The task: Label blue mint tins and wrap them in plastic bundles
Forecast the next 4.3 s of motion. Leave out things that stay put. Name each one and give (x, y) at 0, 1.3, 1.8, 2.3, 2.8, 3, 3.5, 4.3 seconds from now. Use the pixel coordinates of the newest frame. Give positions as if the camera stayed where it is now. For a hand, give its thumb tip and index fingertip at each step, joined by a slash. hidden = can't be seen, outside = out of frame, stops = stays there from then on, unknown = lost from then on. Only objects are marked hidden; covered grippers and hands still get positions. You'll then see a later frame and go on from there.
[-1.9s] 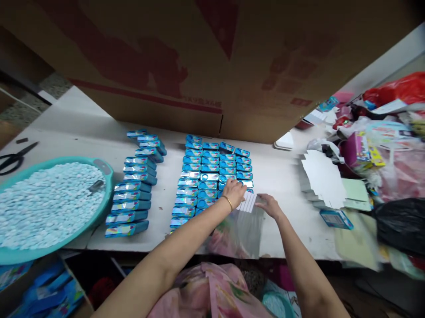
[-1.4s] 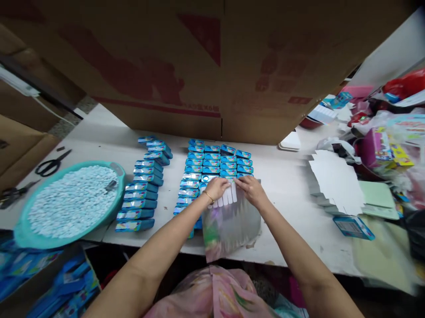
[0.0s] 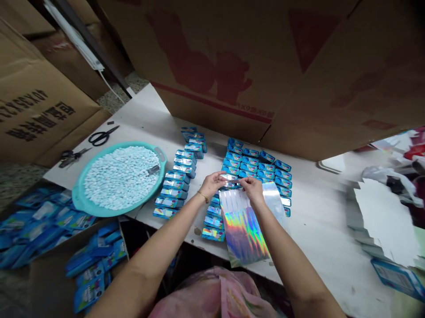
large flattened cardboard box: (289, 57) (272, 92) (294, 60) (301, 25) (311, 19) outside outside (318, 14)
left hand: (228, 183)/(227, 173) (183, 120)/(162, 93) (219, 56)/outside (207, 28)/(205, 2) outside (233, 37)/(229, 12) (211, 185)/(213, 176) outside
right hand: (240, 179)/(240, 182) (328, 149)/(326, 143) unknown

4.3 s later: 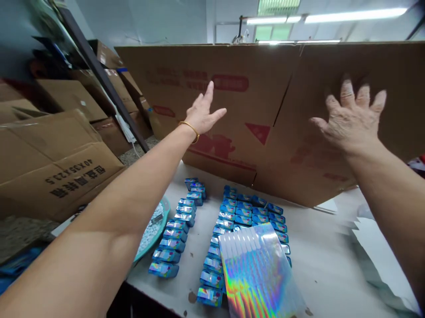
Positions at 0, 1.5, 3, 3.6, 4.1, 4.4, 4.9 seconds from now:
large flattened cardboard box: (258, 126) (263, 120) (260, 122) (258, 120) (272, 122) (281, 124) (274, 129)
left hand: (223, 109)/(214, 82) (197, 109)/(185, 85) (227, 97)/(215, 64) (257, 129)/(253, 104) (267, 160)/(263, 143) (257, 172)/(252, 156) (243, 159)/(236, 143)
right hand: (315, 112)/(328, 86) (280, 238)/(275, 228) (351, 216)/(375, 207) (343, 173)/(340, 176) unknown

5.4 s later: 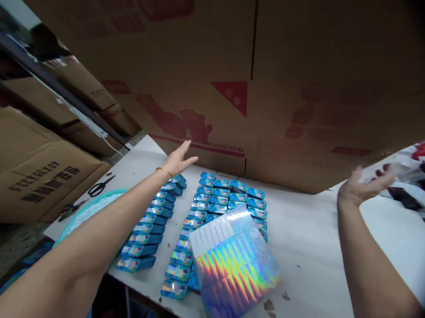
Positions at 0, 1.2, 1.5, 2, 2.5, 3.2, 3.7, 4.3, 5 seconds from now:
holographic sticker sheet: (234, 262) (233, 260) (235, 266) (231, 272) (231, 270) (228, 275) (229, 275) (225, 272) (225, 272)
holographic label strip: hidden hidden hidden hidden hidden hidden hidden (211, 223) (194, 200)
left hand: (198, 158)/(191, 140) (208, 230)/(208, 221) (217, 222)/(214, 220) (217, 224)/(216, 225) (216, 223)/(216, 225) (217, 223)/(218, 225) (219, 224)/(220, 226) (193, 216)/(204, 216) (188, 198)/(186, 193)

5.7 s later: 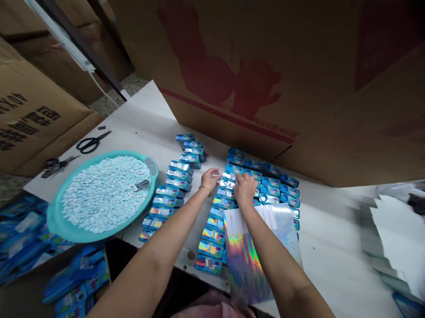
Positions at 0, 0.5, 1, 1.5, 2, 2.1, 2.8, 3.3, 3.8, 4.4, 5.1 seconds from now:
holographic sticker sheet: (262, 251) (265, 255) (271, 254) (264, 254) (264, 254) (264, 254) (264, 254) (264, 254) (264, 252) (264, 254) (263, 250)
holographic label strip: hidden hidden hidden (263, 193) (233, 173) (232, 171) (230, 168) (230, 169) (230, 176) stops
left hand: (220, 175)/(219, 170) (272, 213)/(270, 208) (273, 208)/(270, 208) (259, 197)/(254, 189) (227, 170)/(224, 165) (224, 166)/(223, 163) (225, 164)/(221, 160) (223, 167)/(220, 161) (277, 213)/(273, 206) (278, 212)/(274, 210) (266, 196)/(263, 187)
right hand: (237, 179)/(234, 175) (286, 205)/(280, 198) (291, 220)/(284, 217) (277, 191)/(274, 195) (243, 171)/(243, 174) (241, 169)/(241, 172) (239, 167)/(237, 171) (240, 169)/(240, 167) (285, 206)/(281, 199) (290, 218)/(282, 209) (284, 194)/(281, 198)

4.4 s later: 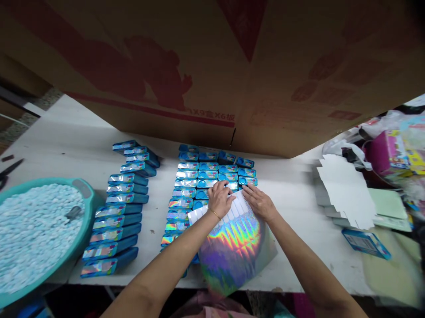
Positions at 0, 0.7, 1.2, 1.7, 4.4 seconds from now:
large flattened cardboard box: (240, 42) (240, 42) (240, 42) (240, 42) outside
holographic label strip: hidden (218, 183) (179, 161) (181, 156) hidden
left hand: (235, 197)/(232, 196) (211, 186)/(210, 178) (172, 159)/(170, 153) (177, 154)/(176, 149) (220, 130)/(206, 119)
right hand: (248, 199)/(240, 193) (226, 179)/(227, 183) (186, 158)/(186, 160) (188, 154)/(190, 156) (344, 134)/(361, 123)

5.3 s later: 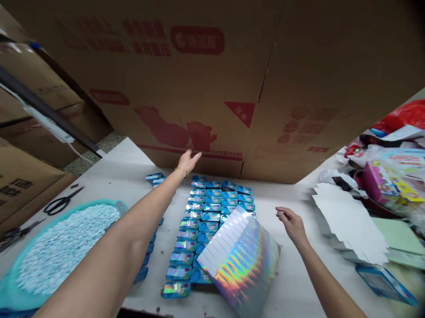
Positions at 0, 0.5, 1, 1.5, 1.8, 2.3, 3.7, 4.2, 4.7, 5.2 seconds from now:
holographic sticker sheet: (240, 261) (242, 259) (242, 259) (236, 248) (236, 248) (236, 248) (236, 248) (236, 248) (236, 248) (241, 256)
row of blue mint tins: (195, 200) (195, 200) (195, 200) (195, 200) (195, 200) (195, 200) (170, 204) stops
row of blue mint tins: (181, 264) (181, 264) (181, 264) (181, 264) (181, 264) (181, 264) (181, 264) (181, 260) (148, 261) (153, 260)
holographic label strip: hidden hidden hidden (227, 196) (202, 188) (194, 176) hidden hidden hidden hidden
left hand: (201, 153)/(196, 150) (234, 217)/(232, 211) (234, 216)/(233, 213) (220, 200)/(222, 198) (197, 188)/(197, 186) (189, 175)/(190, 170) (175, 208)/(171, 196) (191, 269)/(188, 245) (154, 266)/(153, 246) (204, 268)/(200, 255)
right hand: (277, 211)/(274, 209) (237, 207)/(232, 203) (247, 214)/(241, 212) (232, 192)/(234, 195) (208, 187)/(209, 189) (200, 176)/(200, 177) (162, 188)/(171, 177) (185, 258)/(184, 237) (160, 253)/(161, 235) (256, 226)/(262, 227)

